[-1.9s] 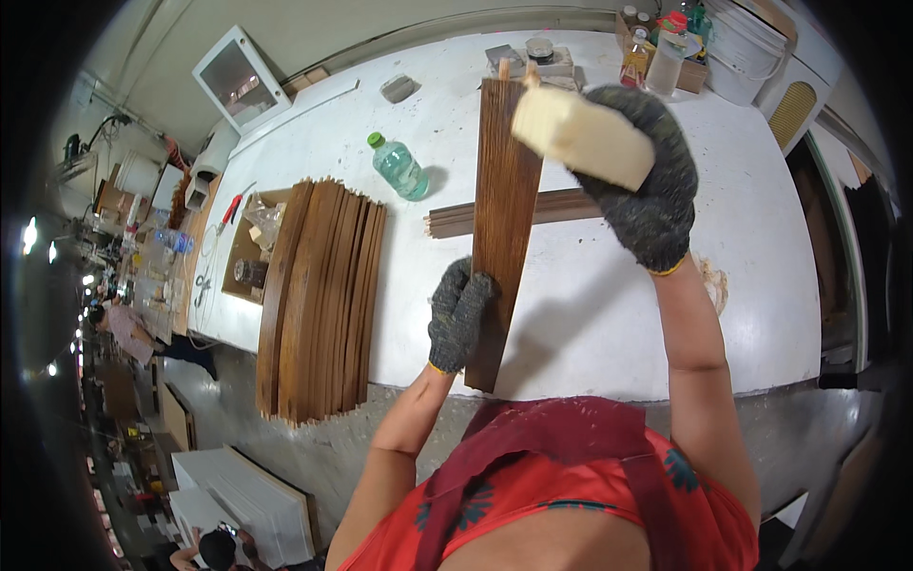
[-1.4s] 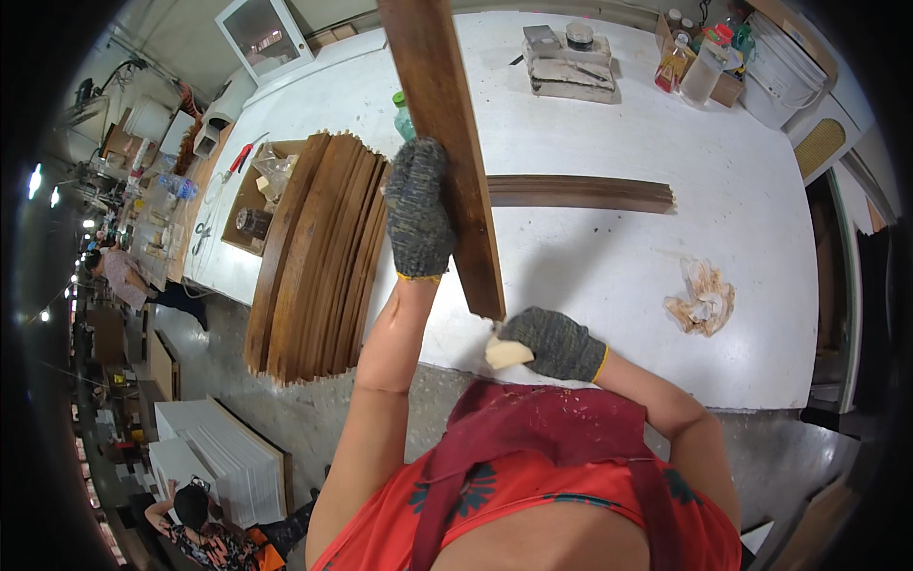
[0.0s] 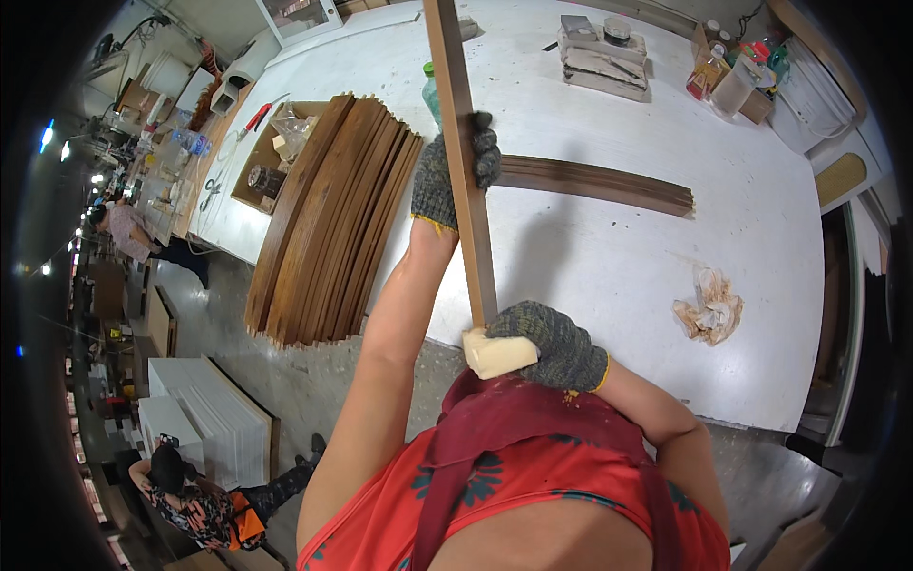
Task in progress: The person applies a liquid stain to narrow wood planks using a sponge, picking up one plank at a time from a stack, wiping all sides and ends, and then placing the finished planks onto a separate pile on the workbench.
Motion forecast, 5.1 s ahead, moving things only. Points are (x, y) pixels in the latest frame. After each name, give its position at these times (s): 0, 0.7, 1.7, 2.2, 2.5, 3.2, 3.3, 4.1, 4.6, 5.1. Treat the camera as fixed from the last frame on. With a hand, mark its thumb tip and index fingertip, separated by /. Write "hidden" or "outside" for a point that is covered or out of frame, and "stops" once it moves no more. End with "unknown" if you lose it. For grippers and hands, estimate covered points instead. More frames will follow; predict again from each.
yellow sponge: (499, 353) (490, 328) (544, 163) (546, 313) (542, 316) (637, 274) (647, 285) (594, 334) (644, 278) (636, 290)
brown wood plank with dowels: (461, 150) (494, 157) (500, 218) (440, 160) (459, 159) (468, 146) (475, 155) (487, 165) (477, 166) (469, 170)
left hand: (464, 118)/(486, 125) (497, 134)/(522, 139) (514, 188)/(534, 196) (433, 98)/(447, 103) (439, 90)/(465, 93) (454, 108)/(458, 81) (453, 110)/(454, 86) (460, 108)/(456, 95) (441, 106)/(452, 91) (420, 103)/(444, 94)
right hand: (507, 366)/(493, 332) (507, 340)/(477, 306) (535, 194)/(553, 134) (550, 334)/(551, 279) (569, 323)/(520, 290) (651, 282)/(644, 257) (642, 300)/(669, 270) (606, 365)/(593, 347) (650, 292)/(659, 267) (644, 296)/(660, 282)

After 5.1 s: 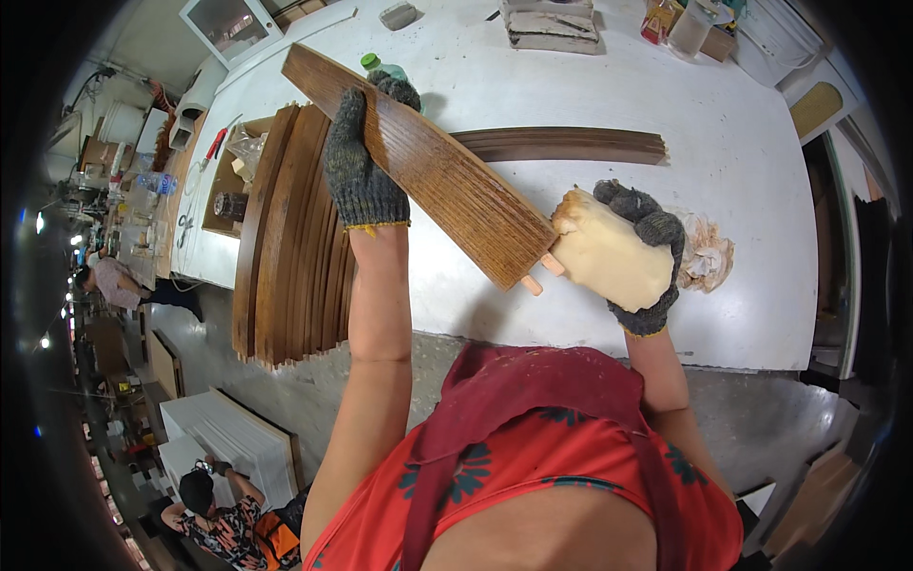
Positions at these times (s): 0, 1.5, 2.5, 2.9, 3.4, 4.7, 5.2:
yellow sponge: (611, 251) (559, 301) (634, 265) (633, 264) (636, 263) (471, 178) (294, 153)
brown wood plank with dowels: (414, 157) (422, 175) (259, 236) (257, 219) (260, 214) (264, 218) (261, 228)
left hand: (349, 100)/(374, 85) (368, 120)/(384, 105) (261, 240)/(249, 210) (291, 243)/(261, 210) (289, 233)/(251, 200) (283, 237)/(254, 205) (278, 230)/(253, 209)
right hand: (620, 256)/(636, 239) (544, 288)/(546, 272) (638, 281)/(639, 257) (641, 281)/(638, 257) (640, 281)/(639, 261) (476, 198)/(488, 154) (297, 164)/(294, 135)

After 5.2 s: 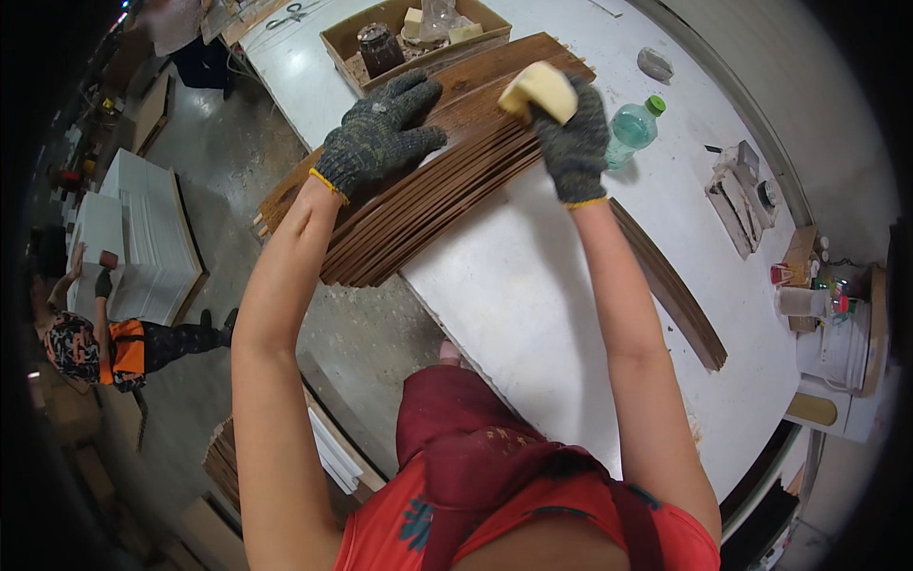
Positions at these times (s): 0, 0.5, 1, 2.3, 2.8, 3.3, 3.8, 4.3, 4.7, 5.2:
yellow sponge: (539, 93) (532, 95) (585, 90) (401, 327) (624, 400) (612, 399) (599, 395) (603, 393) (606, 393) (718, 424)
brown wood plank with dowels: (662, 294) (662, 294) (662, 294) (662, 294) (662, 294) (662, 294) (668, 308) (672, 307) (661, 305) (676, 319)
left hand: (441, 136)/(433, 84) (437, 134)/(429, 84) (441, 131)/(434, 84) (413, 135)/(394, 89) (390, 130)/(378, 94) (611, 270)/(640, 236) (629, 304)/(669, 296) (637, 298)/(663, 303) (648, 305)/(657, 291) (627, 337)/(630, 315)
right hand: (529, 105)/(560, 81) (525, 107)/(555, 78) (577, 97)/(599, 85) (405, 349)/(411, 299) (632, 409)/(621, 383) (625, 412)/(613, 378) (611, 406)/(601, 375) (616, 403)/(603, 375) (619, 405)/(605, 375) (723, 443)/(727, 404)

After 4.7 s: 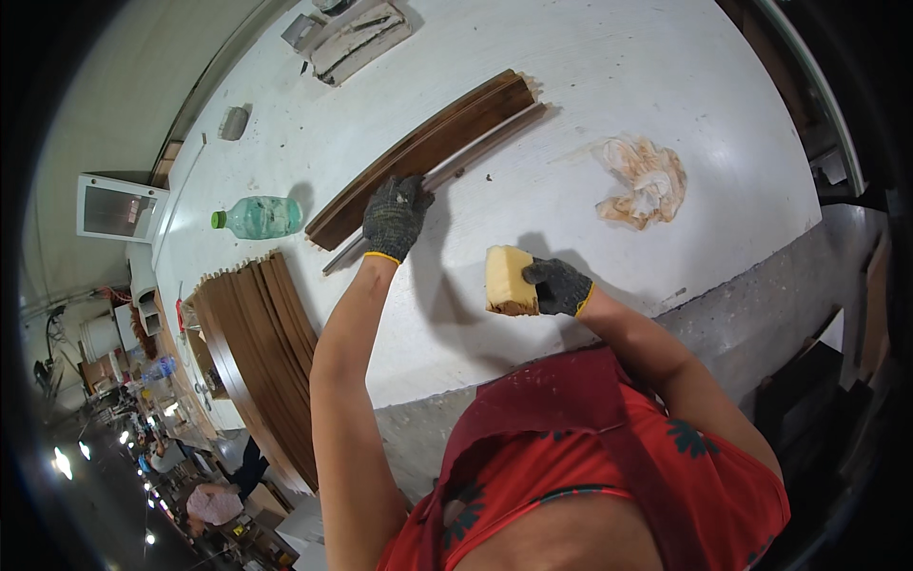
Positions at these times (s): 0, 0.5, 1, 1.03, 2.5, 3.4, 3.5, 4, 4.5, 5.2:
yellow sponge: (511, 280) (568, 168) (424, 164) (418, 161) (312, 423) (334, 234) (282, 222) (266, 384) (277, 210) (391, 330)
brown wood plank with dowels: (435, 178) (404, 214) (327, 267) (326, 267) (302, 297) (290, 339) (295, 330) (312, 312) (333, 310) (276, 329)
left hand: (428, 200)/(418, 182) (404, 293)/(386, 281) (371, 304)/(357, 288) (369, 304)/(354, 288) (363, 341)/(305, 310) (342, 367)/(307, 347) (351, 366)/(311, 342) (368, 354)/(318, 321) (367, 345)/(325, 321) (339, 365)/(286, 315)
right hand: (526, 273)/(497, 268) (596, 174)/(551, 133) (429, 214)/(452, 89) (422, 217)/(452, 79) (330, 456)/(279, 294) (370, 264)/(349, 171) (327, 267)/(288, 210) (284, 431)/(242, 293) (322, 234)/(291, 146) (409, 371)/(390, 242)

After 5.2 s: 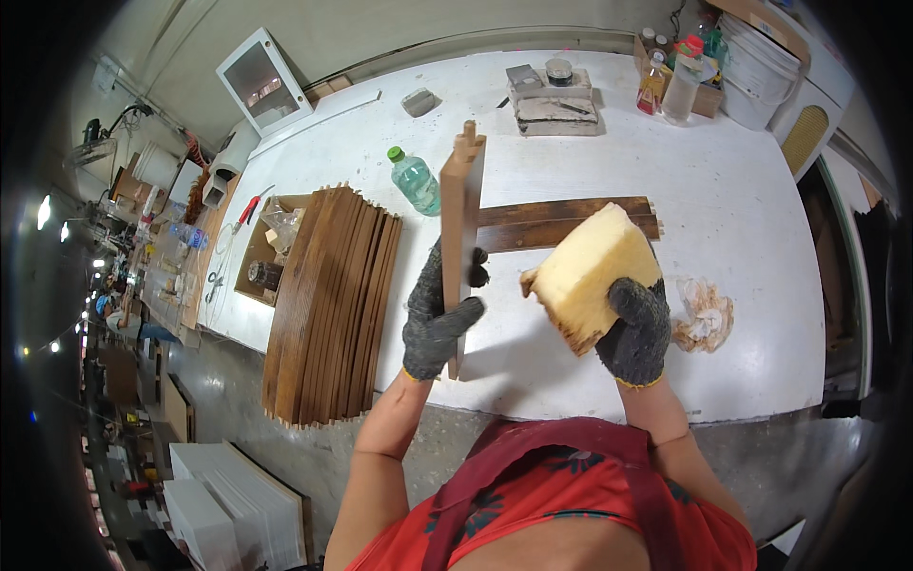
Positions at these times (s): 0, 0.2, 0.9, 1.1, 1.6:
yellow sponge: (589, 277) (575, 286) (605, 222) (593, 127) (500, 333)
brown wood plank with dowels: (461, 243) (425, 257) (476, 260) (506, 264) (475, 247)
left hand: (480, 304)/(461, 244) (432, 312)/(447, 258) (471, 322)/(474, 310) (489, 334)/(490, 321) (473, 309)/(470, 280)
right hand: (607, 295)/(608, 233) (597, 291)/(585, 249) (608, 235)/(639, 192) (584, 147)/(624, 105) (510, 331)/(501, 288)

